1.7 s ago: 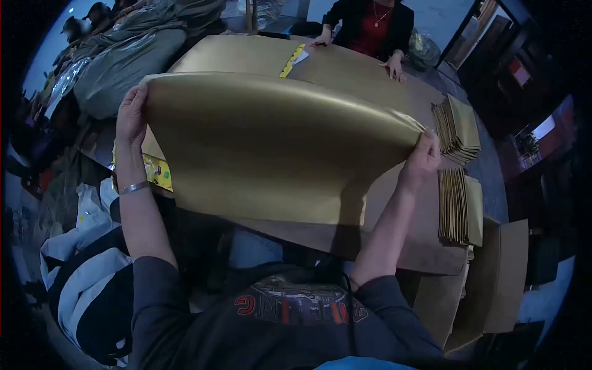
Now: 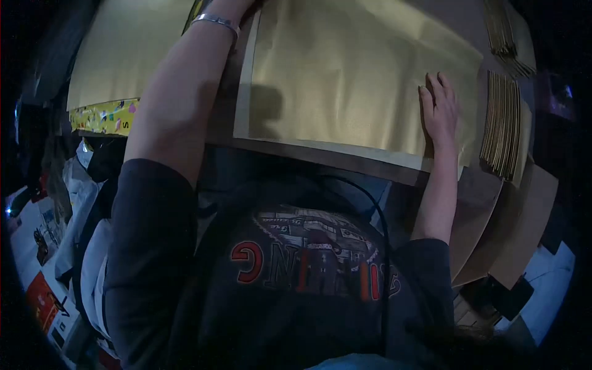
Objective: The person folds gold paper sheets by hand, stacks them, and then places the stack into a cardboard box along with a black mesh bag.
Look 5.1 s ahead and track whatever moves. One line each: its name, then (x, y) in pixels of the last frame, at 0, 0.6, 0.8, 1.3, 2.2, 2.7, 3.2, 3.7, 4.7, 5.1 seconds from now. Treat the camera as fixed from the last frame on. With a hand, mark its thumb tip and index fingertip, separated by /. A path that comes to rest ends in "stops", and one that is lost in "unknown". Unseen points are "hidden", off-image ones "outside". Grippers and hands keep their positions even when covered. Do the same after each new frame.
gold paper sheet: (356, 69) (351, 71) (359, 78) (372, 85) (372, 84) (370, 86) (372, 86) (357, 80) (360, 69) (366, 67)
left hand: outside (252, 60)/(246, 39) (251, 58)/(244, 41) (244, 60)/(239, 45) (244, 56)/(241, 44) (243, 57)/(240, 46) (245, 59)/(242, 43) (245, 60)/(240, 44) (269, 128)/(269, 105) (270, 132)/(271, 110)
right hand: (424, 89)/(430, 75) (433, 91)/(442, 79) (461, 128)/(469, 117) (465, 165)/(471, 156) (465, 196)/(478, 182) (465, 193)/(477, 180) (461, 177)/(469, 166) (460, 169)/(464, 161) (452, 168)/(457, 162) (300, 91)/(306, 60)

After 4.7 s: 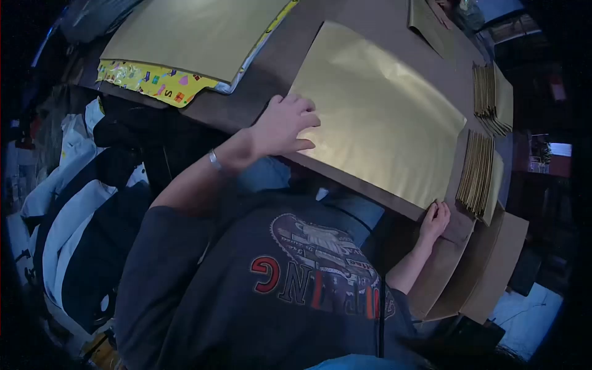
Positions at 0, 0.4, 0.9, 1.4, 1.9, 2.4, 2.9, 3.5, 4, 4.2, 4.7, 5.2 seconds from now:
gold paper sheet: (379, 116) (389, 114) (380, 111) (382, 122) (386, 126) (385, 124) (376, 115) (394, 120) (395, 120) (404, 112) (365, 139) (355, 146)
left hand: (308, 142)/(314, 124) (308, 145)/(314, 128) (316, 133)/(317, 128) (401, 89)/(403, 68) (339, 44)/(338, 25) (339, 42)/(339, 26) (350, 30)/(336, 25) (323, 90)/(326, 85) (345, 84)/(349, 84) (352, 77)/(361, 75) (339, 59)/(342, 60) (287, 135)/(295, 130)
right hand: (434, 206)/(439, 202) (337, 120)/(346, 99) (430, 98)/(439, 95) (435, 103)/(443, 98) (348, 53)/(355, 42) (436, 97)/(446, 96) (447, 108)/(458, 109) (416, 125)/(431, 116) (355, 171)/(378, 144) (391, 164)/(394, 142) (407, 203)/(413, 191) (401, 214)/(399, 205)

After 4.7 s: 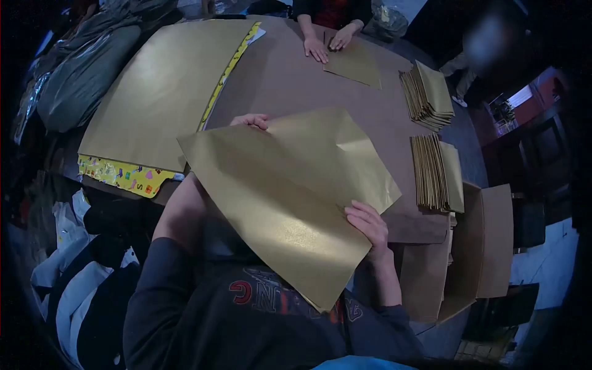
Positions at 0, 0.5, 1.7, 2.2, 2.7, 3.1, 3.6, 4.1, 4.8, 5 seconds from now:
gold paper sheet: (296, 190) (295, 197) (328, 161) (328, 163) (326, 161) (327, 162) (327, 164) (324, 163) (322, 162) (316, 159)
left hand: (262, 128)/(266, 128) (237, 204)/(243, 198) (254, 177)/(253, 147) (256, 168)/(253, 157) (257, 172)/(256, 162) (300, 134)/(299, 121) (305, 133)/(304, 117) (308, 138)/(309, 125) (307, 144)/(302, 120) (338, 186)/(338, 161)
right hand: (347, 229)/(347, 217) (359, 240)/(355, 233) (378, 193)/(377, 202) (380, 191)/(380, 202) (381, 190)/(380, 201) (380, 192)/(380, 202) (384, 191)/(388, 197) (324, 153)/(337, 139) (343, 152)/(357, 140) (343, 152)/(356, 140)

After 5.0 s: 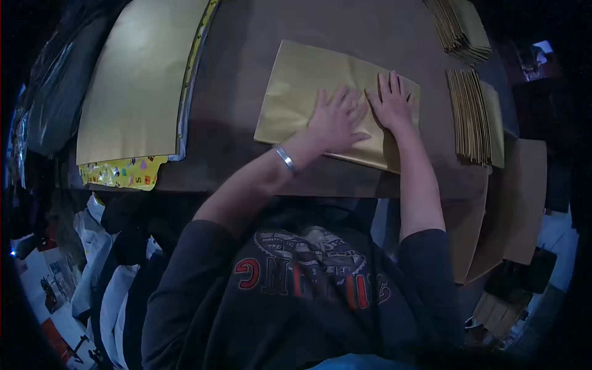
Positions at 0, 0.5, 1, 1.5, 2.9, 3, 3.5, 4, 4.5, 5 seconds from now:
gold paper sheet: (335, 102) (337, 103) (337, 104) (336, 104) (349, 112) (347, 112) (339, 102) (343, 106) (335, 102) (306, 110)
left hand: (366, 135)/(363, 103) (250, 125)/(247, 113) (263, 132)/(258, 114) (299, 99)/(298, 76) (272, 119)/(277, 95) (273, 120)/(276, 97) (390, 166)/(389, 136) (276, 133)/(272, 107) (259, 135)/(263, 130) (238, 111)/(211, 75)
right hand: (368, 91)/(383, 74) (368, 90)/(383, 74) (368, 91)/(383, 73) (369, 91)/(383, 74) (380, 135)/(398, 120) (395, 142)/(412, 129) (395, 143)/(412, 127) (397, 143)/(413, 130) (372, 152)/(391, 128) (376, 137)/(363, 120)

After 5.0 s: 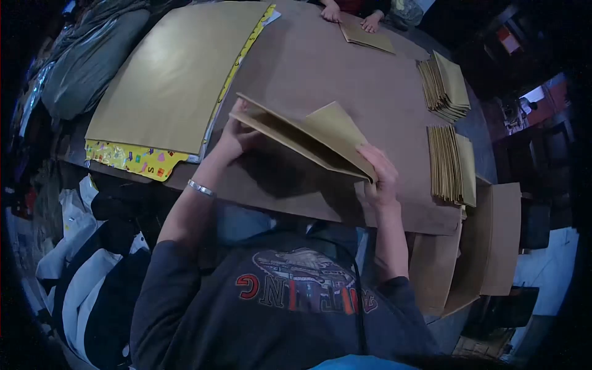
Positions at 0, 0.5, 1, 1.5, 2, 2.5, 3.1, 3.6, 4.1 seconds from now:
gold paper sheet: (319, 139) (320, 175) (316, 181) (318, 163) (318, 148) stops
left hand: (266, 130)/(248, 98) (268, 169)/(274, 161) (261, 207)/(274, 196) (265, 196)/(272, 185) (272, 159)/(262, 128) (277, 158)/(277, 135) (276, 157)/(274, 150) (324, 151)/(327, 132) (325, 151)/(325, 131)
right hand: (368, 164)/(360, 149) (376, 189)/(370, 178) (359, 212)/(357, 199) (359, 197)/(357, 189) (366, 165)/(368, 160) (367, 165)/(368, 163) (366, 164)/(366, 163) (366, 163)/(366, 164) (363, 158)/(367, 151)

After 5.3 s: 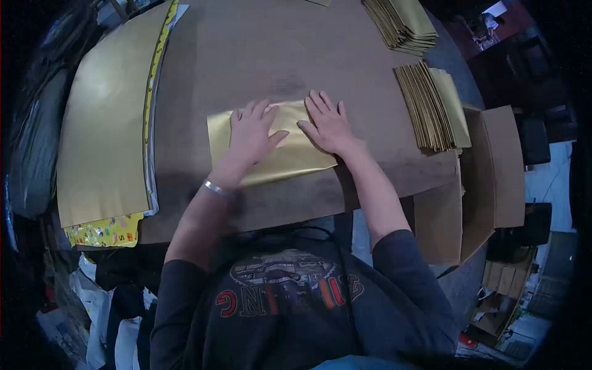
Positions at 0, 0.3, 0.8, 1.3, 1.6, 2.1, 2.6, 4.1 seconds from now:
left hand: (286, 134)/(277, 107) (284, 129)/(275, 104) (297, 133)/(276, 99) (298, 133)/(281, 103) (297, 144)/(287, 121) (257, 178)/(246, 146) (257, 176)/(247, 145) (242, 220)/(225, 191)
right hand: (302, 122)/(311, 97) (347, 138)/(345, 129) (331, 154)/(331, 139) (334, 132)/(332, 120) (307, 133)/(307, 112) (288, 138)/(295, 113) (288, 161)/(294, 128) (309, 122)/(322, 106)

